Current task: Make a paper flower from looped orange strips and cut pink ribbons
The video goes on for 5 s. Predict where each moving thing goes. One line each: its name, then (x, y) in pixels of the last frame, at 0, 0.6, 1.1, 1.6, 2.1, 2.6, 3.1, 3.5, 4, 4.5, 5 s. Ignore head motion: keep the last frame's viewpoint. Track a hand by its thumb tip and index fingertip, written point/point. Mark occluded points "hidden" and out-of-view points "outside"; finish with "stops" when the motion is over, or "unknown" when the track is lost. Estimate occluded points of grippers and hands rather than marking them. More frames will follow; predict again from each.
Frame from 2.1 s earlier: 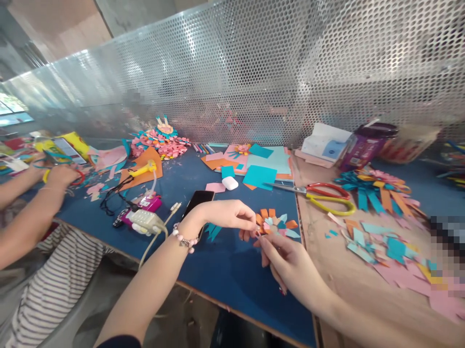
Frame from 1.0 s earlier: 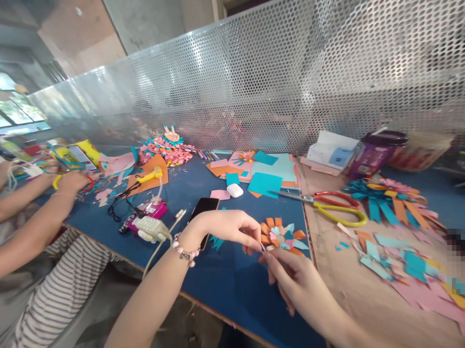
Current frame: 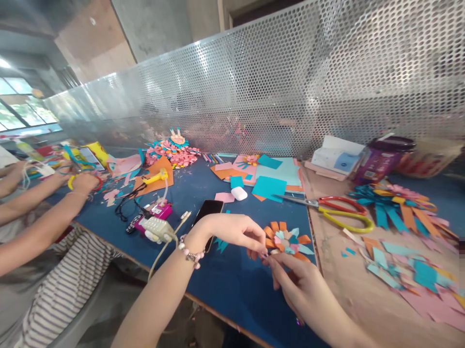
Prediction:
small pink paper loop: (265, 255) (268, 250) (274, 246) (274, 245) (275, 246) (273, 247) (276, 253) (272, 251) (260, 254) (249, 250) (249, 251)
left hand: (268, 254)/(262, 258) (269, 246)/(268, 249) (272, 250)/(272, 244) (273, 247)/(271, 244) (274, 245)/(269, 245) (271, 247)/(269, 249) (259, 220)/(255, 225) (247, 225)/(249, 225) (250, 225)/(249, 227) (239, 204)/(238, 203) (240, 206)/(239, 202)
right hand: (269, 258)/(275, 281) (271, 255)/(279, 283) (274, 253)/(277, 276) (278, 252)/(282, 277) (276, 252)/(282, 275) (276, 254)/(274, 262) (277, 257)/(283, 276) (275, 257)/(275, 271) (270, 265)/(268, 275) (270, 271)/(258, 251) (281, 189)/(281, 191)

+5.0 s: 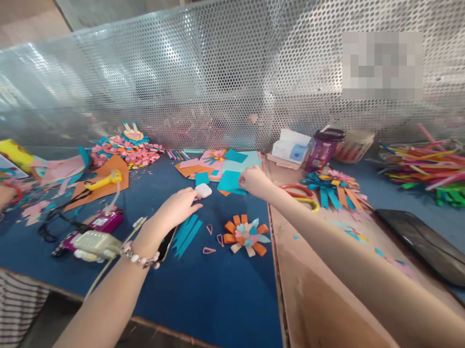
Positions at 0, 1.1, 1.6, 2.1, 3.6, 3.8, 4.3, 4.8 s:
left hand: (202, 205)/(201, 201) (204, 205)/(202, 203) (205, 206)/(202, 204) (206, 208)/(203, 205) (204, 205)/(202, 189) (204, 205)/(200, 184) (205, 204)/(202, 188) (205, 205)/(201, 201)
right hand: (241, 183)/(242, 185) (234, 181)/(235, 177) (236, 180)/(238, 179) (234, 175)/(237, 175) (261, 182)/(253, 183) (259, 185)/(253, 185) (259, 187)/(259, 187) (271, 181)/(266, 179)

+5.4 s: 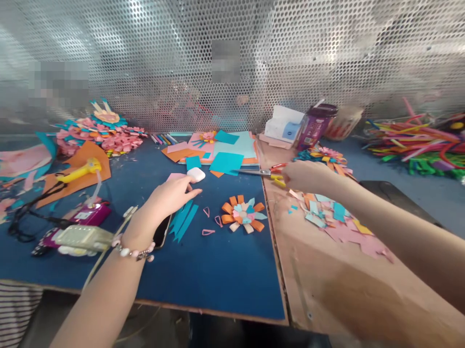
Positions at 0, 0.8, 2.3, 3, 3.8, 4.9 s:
right hand: (288, 182)/(289, 184) (233, 165)/(228, 167) (227, 176)/(227, 171) (228, 170)/(227, 171) (228, 173)/(230, 168) (227, 168)/(230, 171)

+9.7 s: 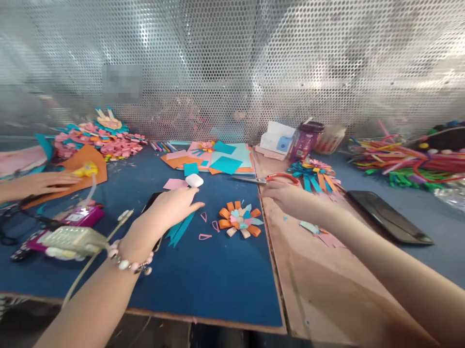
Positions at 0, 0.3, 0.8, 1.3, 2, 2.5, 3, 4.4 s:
pink paper square: (174, 184) (174, 184) (174, 184) (174, 184) (174, 184) (178, 185) (182, 186) (205, 183)
left hand: (203, 203)/(198, 192) (203, 205)/(198, 194) (204, 205)/(199, 194) (204, 206)/(199, 194) (204, 208)/(199, 195) (191, 184)/(187, 184) (185, 191)/(182, 185) (206, 182)/(208, 171)

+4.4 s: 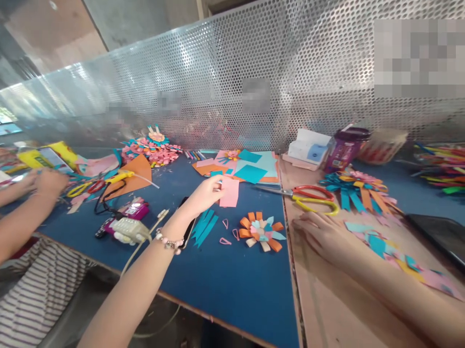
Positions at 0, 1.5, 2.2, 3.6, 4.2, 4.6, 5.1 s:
pink paper square: (229, 191) (255, 219) (247, 210) (251, 215) (254, 213) (253, 215) (253, 218)
left hand: (229, 191)/(232, 180) (255, 209)/(255, 208) (257, 210)/(255, 202) (257, 221)/(258, 201) (257, 221)/(257, 193) (240, 186)/(259, 194) (258, 213)/(263, 212)
right hand: (307, 228)/(294, 223) (272, 216)/(266, 214) (273, 227)/(258, 216) (262, 226)/(257, 221) (261, 226)/(262, 218) (259, 230)/(257, 225) (261, 236)/(258, 228)

